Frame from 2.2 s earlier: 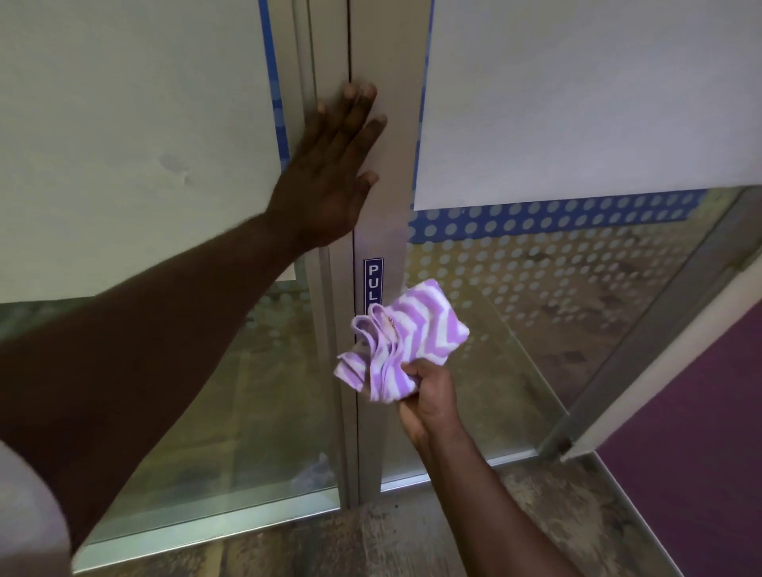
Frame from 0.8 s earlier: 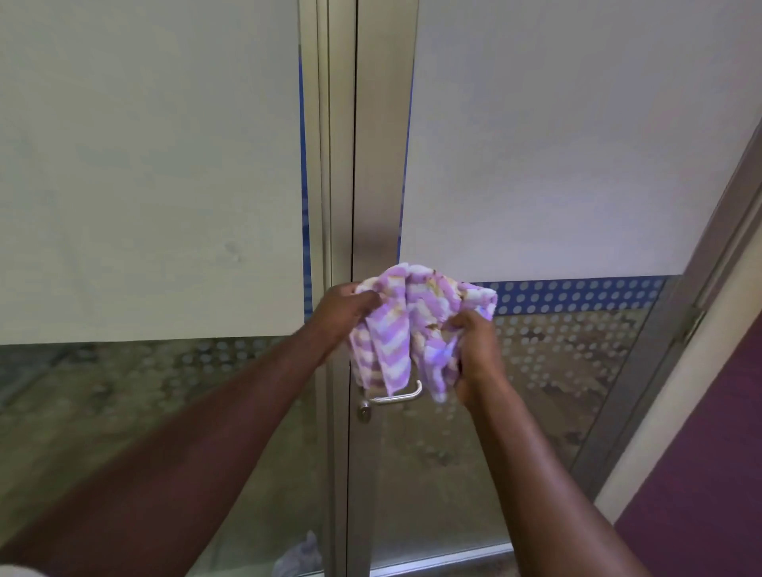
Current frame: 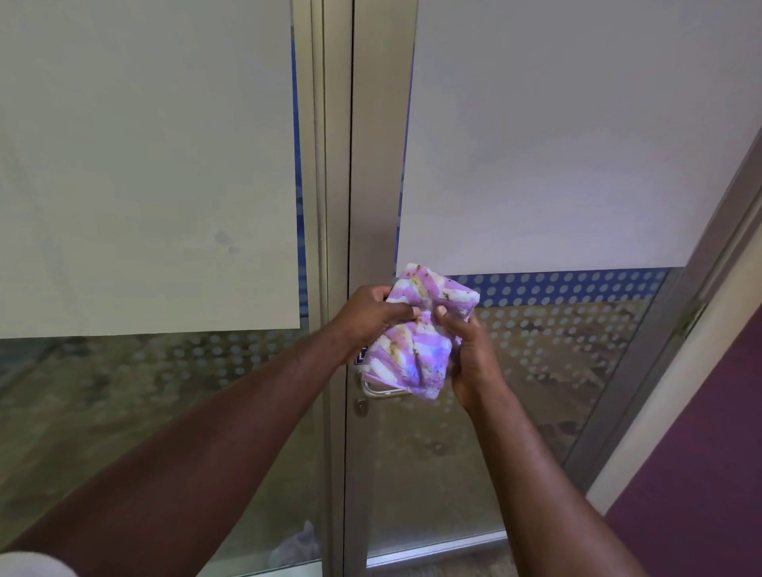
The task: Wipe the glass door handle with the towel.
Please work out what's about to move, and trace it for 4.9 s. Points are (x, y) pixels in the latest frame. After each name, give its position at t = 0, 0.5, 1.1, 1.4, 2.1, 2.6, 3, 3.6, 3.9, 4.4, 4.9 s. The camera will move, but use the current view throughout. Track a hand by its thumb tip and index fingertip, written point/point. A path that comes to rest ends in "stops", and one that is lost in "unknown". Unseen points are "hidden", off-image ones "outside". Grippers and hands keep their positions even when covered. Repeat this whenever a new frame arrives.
purple and white chevron towel: (417, 333) (430, 349) (371, 308) (343, 335) (369, 337) (363, 383) (393, 395) (380, 397) (404, 375) (380, 403) (356, 396)
left hand: (417, 315)/(415, 309) (372, 251)/(371, 224) (350, 241)/(348, 205) stops
right hand: (433, 315)/(421, 309) (419, 350)/(427, 340) (372, 331)/(383, 308) (344, 355)/(350, 330) (371, 349)/(376, 336) (354, 406)/(354, 398) (392, 427)/(387, 407) (373, 431)/(364, 399) (405, 397)/(405, 377) (374, 410)/(379, 395) (359, 406)/(366, 387)

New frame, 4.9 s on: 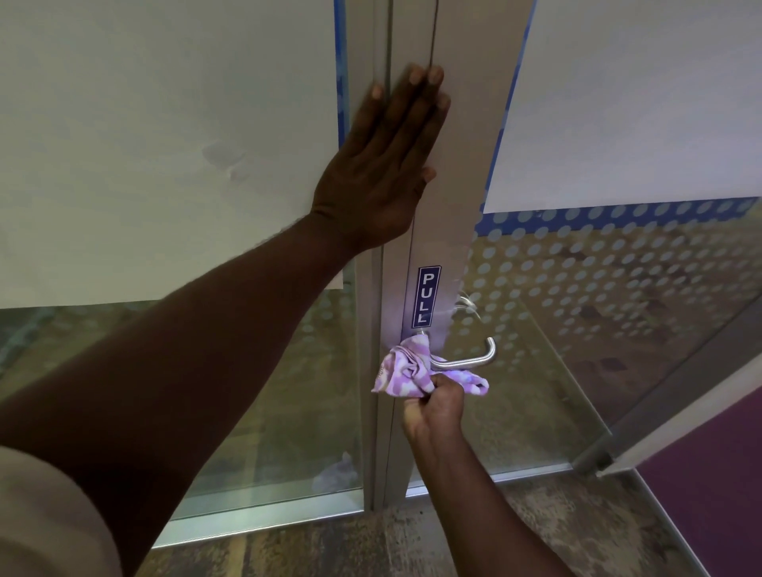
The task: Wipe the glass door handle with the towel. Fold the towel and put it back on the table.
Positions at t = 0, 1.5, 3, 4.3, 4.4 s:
purple and white chevron towel: (417, 370) (570, 260) hidden hidden hidden
left hand: (420, 151)/(422, 88) (530, 171)/(493, 186) unknown
right hand: (421, 381)/(431, 359) (582, 294)/(565, 234) unknown

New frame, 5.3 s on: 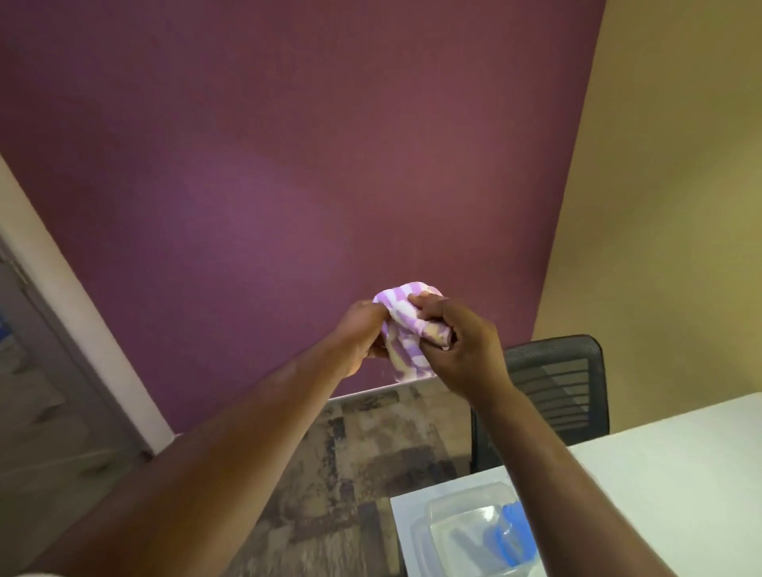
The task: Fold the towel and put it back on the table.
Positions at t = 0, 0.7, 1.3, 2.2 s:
purple and white chevron towel: (411, 327) (430, 401) (456, 508) (455, 526)
left hand: (385, 326)/(406, 325) (417, 397)/(422, 385) (446, 509)/(432, 483) (458, 562)/(455, 525)
right hand: (422, 336)/(419, 314) (428, 405)/(457, 377) (460, 506)/(474, 492) (461, 544)/(470, 523)

